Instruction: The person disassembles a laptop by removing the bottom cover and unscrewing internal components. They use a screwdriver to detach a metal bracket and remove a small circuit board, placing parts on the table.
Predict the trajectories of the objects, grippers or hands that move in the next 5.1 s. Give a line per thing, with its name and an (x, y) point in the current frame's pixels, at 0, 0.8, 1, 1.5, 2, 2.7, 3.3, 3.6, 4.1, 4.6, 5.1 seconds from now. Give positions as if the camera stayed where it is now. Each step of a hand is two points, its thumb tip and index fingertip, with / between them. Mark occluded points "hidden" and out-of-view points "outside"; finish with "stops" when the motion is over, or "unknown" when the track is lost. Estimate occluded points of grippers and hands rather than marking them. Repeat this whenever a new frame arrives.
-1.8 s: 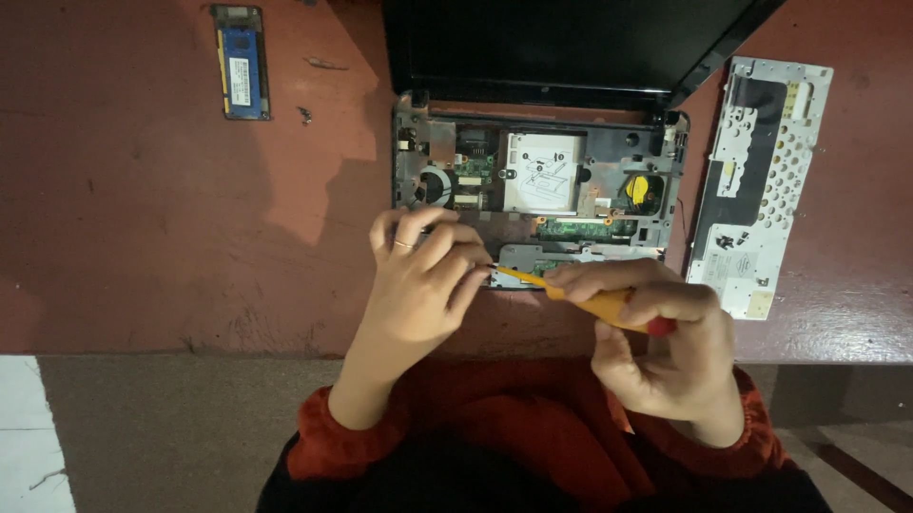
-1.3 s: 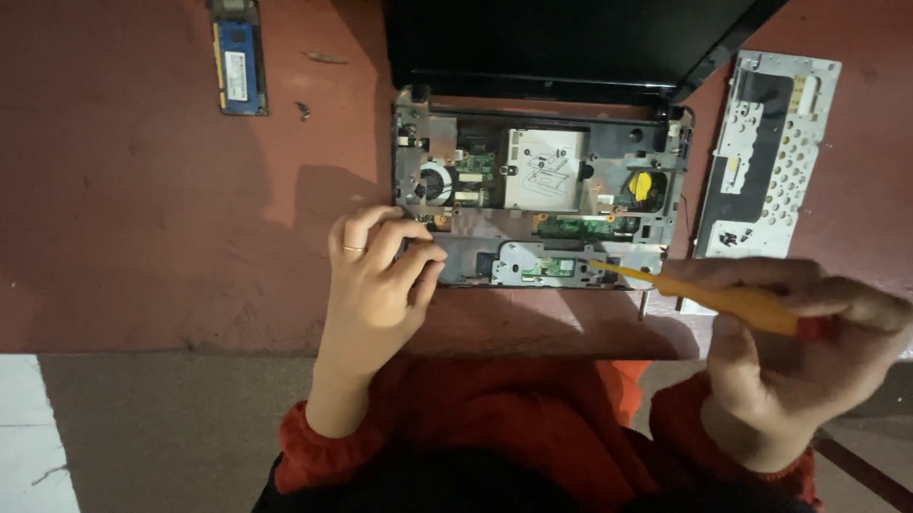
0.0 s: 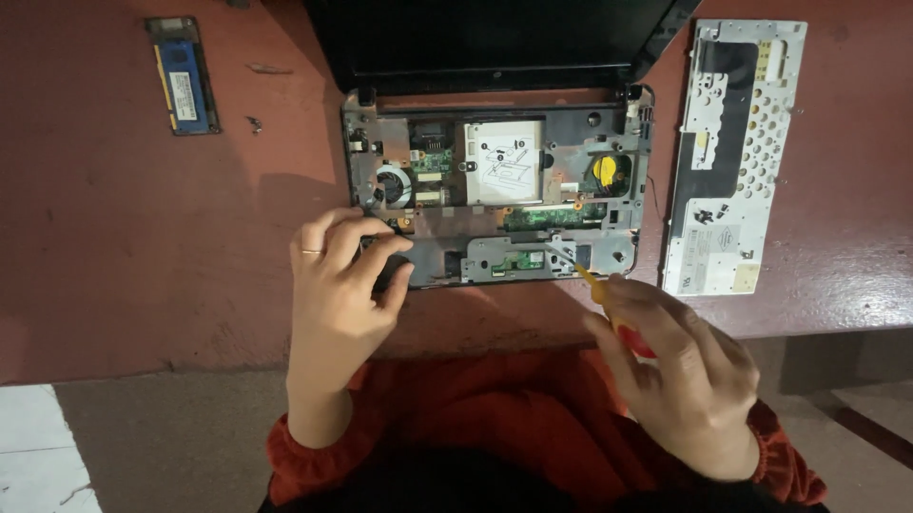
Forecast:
yellow screwdriver with red cap: (606, 299) (627, 298) (641, 293) (646, 297) (638, 285) (640, 286) (643, 292) (632, 287) (667, 287) (639, 279) (646, 273)
left hand: (404, 259)/(403, 249) (406, 264)/(400, 251) (446, 282)/(440, 255) (621, 315)/(636, 273) (618, 300)/(641, 284) (620, 305)/(631, 257) (618, 311)/(632, 260) (611, 307)/(639, 277) (611, 300)/(647, 277) (608, 303)/(624, 260) (615, 313)/(632, 227)
right hand: (582, 317)/(634, 303) (653, 344)/(656, 309) (687, 334)/(656, 323) (667, 339)/(645, 315) (682, 337)/(657, 314) (646, 333)/(656, 284) (645, 337)/(652, 291) (675, 342)/(656, 304) (674, 326)/(686, 275) (651, 320)/(664, 261) (647, 308)/(659, 263)

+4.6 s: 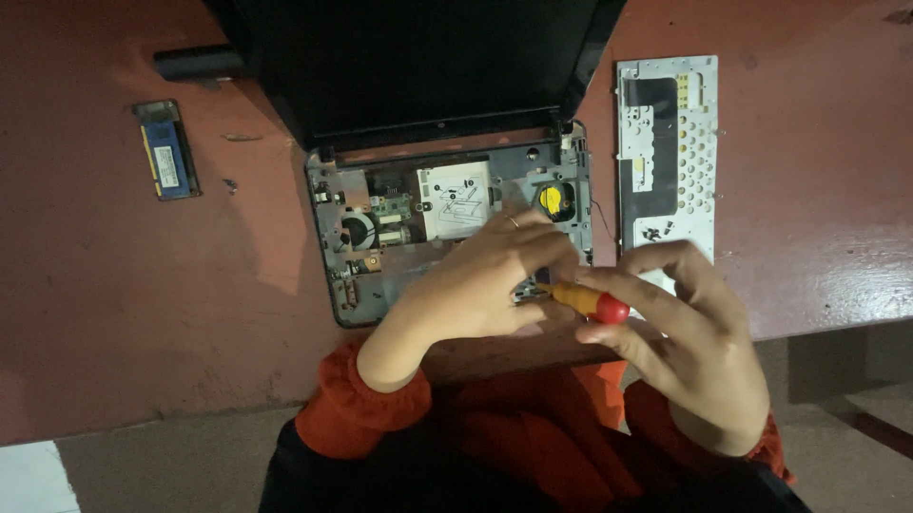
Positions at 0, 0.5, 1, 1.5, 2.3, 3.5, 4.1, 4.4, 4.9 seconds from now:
yellow screwdriver with red cap: (573, 296) (576, 291) (598, 295) (617, 304) (620, 257) (606, 249) stops
silver metal bracket: (525, 292) (525, 292) (525, 292) (525, 292) (525, 292) (494, 286) (483, 293) (392, 288) (319, 199)
left hand: (562, 321)/(571, 280) (569, 330)/(576, 249) (520, 307)/(520, 283) (518, 293)/(518, 286) (374, 286)/(375, 295) (456, 307)/(453, 266) (441, 340)/(424, 311) (337, 314)/(356, 305) (276, 219)/(241, 196)
right hand: (593, 334)/(597, 278) (584, 322)/(588, 280) (627, 312)/(612, 304) (666, 329)/(665, 319) (614, 219)/(623, 191) (492, 311)/(494, 271) (496, 318)/(498, 300) (398, 346)/(397, 303) (408, 310)/(399, 290)

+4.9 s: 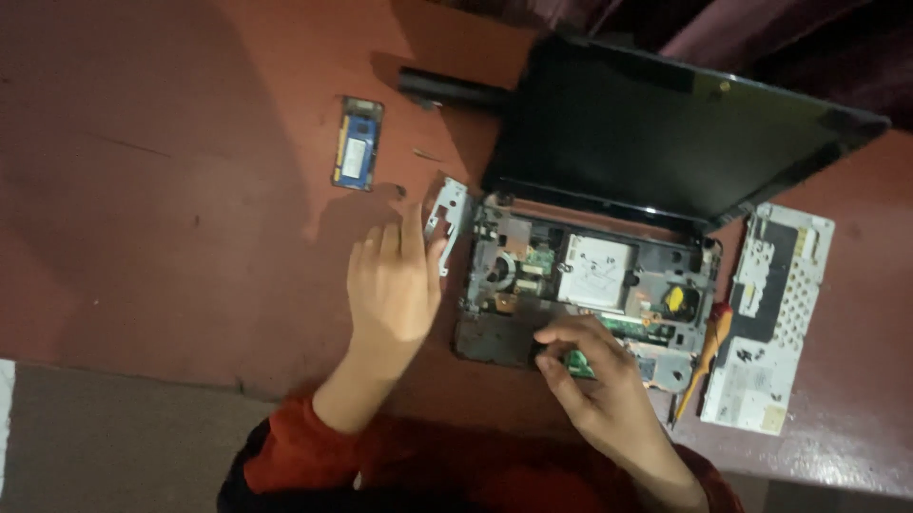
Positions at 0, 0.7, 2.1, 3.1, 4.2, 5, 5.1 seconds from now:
silver metal bracket: (448, 225) (442, 196) (450, 172) stops
left hand: (437, 236)/(414, 207) (449, 288)/(448, 234) (439, 263)/(409, 179) (444, 254)/(416, 169) (371, 205)/(346, 148) (474, 266)/(496, 220) (470, 261)/(483, 216)
right hand: (545, 360)/(537, 338) (539, 342)/(532, 324) (550, 344)/(542, 326) (551, 346)/(543, 327) (580, 335)/(569, 321) (615, 367)/(636, 307) (582, 398)/(606, 305)

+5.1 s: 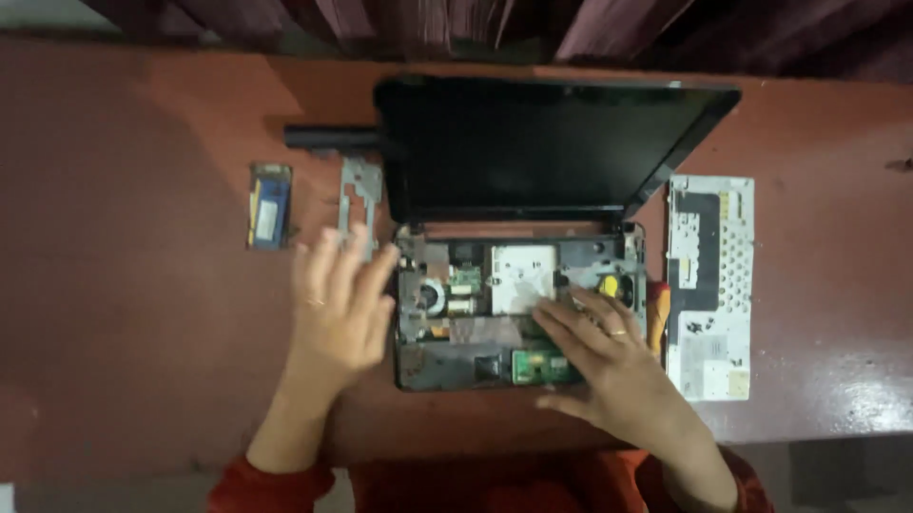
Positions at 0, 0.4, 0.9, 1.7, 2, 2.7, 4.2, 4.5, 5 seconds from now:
yellow screwdriver with red cap: (656, 331) (656, 331) (656, 331) (656, 331) (656, 331) (656, 331) (655, 340) (657, 336) (847, 334)
grey laptop inner frame cover: (516, 318) (518, 309) (544, 302) (892, 319) (897, 304) (845, 279) (822, 263) stops
left hand: (389, 294)/(391, 248) (354, 268)/(366, 239) (352, 267)/(357, 232) (345, 234)/(334, 229) (357, 264)/(344, 246) (341, 253)/(332, 248) (364, 270)/(386, 266) (415, 282)/(441, 278) (579, 302)/(592, 274)
right hand: (535, 404)/(535, 309) (528, 384)/(518, 312) (548, 401)/(543, 319) (796, 382)/(868, 327) (805, 334)/(877, 305) (773, 293)/(820, 269) (657, 313)/(678, 288) (650, 317)/(674, 283) outside/(912, 276)

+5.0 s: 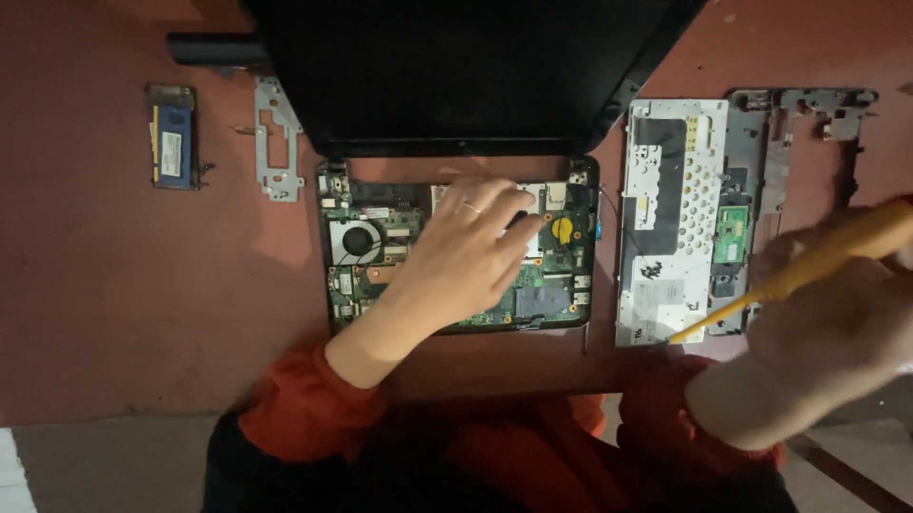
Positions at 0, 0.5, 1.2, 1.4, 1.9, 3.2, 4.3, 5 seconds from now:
yellow screwdriver with red cap: (792, 278) (645, 239) (617, 249) (614, 257) (581, 274) (594, 253) stops
left hand: (525, 250)/(538, 219) (515, 229)/(536, 207) (514, 236)/(534, 206) (513, 242)/(532, 208) (514, 235)/(532, 207) (587, 264)/(601, 235) (598, 284)/(595, 243) (598, 285)/(593, 237)
right hand: (912, 275)/(868, 211) (644, 222)/(701, 217) (608, 237)/(649, 240) (608, 241)/(645, 255) (567, 300)/(587, 307) (620, 294)/(623, 249) (603, 295)/(627, 259) (606, 283)/(631, 261)

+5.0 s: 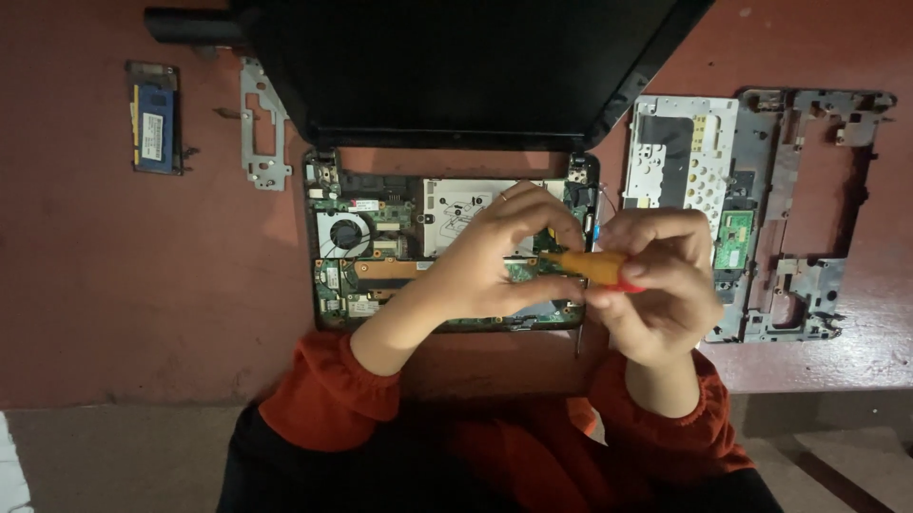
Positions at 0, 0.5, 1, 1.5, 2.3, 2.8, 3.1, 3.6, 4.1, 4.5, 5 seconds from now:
yellow screwdriver with red cap: (588, 265) (586, 278) (586, 261) (590, 260) (595, 273) (610, 266) (599, 268) (610, 259) (598, 264) (610, 254) (655, 254)
left hand: (589, 297)/(586, 247) (589, 305)/(584, 256) (588, 283)/(587, 241) (579, 277)/(593, 251) (532, 275)/(542, 241) (531, 268)/(529, 248) (531, 266)/(528, 247) (531, 266)/(525, 250) (531, 264)/(524, 249) (532, 261)/(523, 252) (538, 257)/(530, 242)
right hand: (598, 294)/(624, 273) (593, 337)/(610, 282) (597, 313)/(626, 260) (628, 288)/(633, 257) (632, 285)/(640, 282) (647, 293)/(645, 276) (630, 293)/(635, 282) (651, 286)/(642, 280) (629, 281)/(630, 276) (659, 272)/(668, 250) (733, 288)/(758, 256)

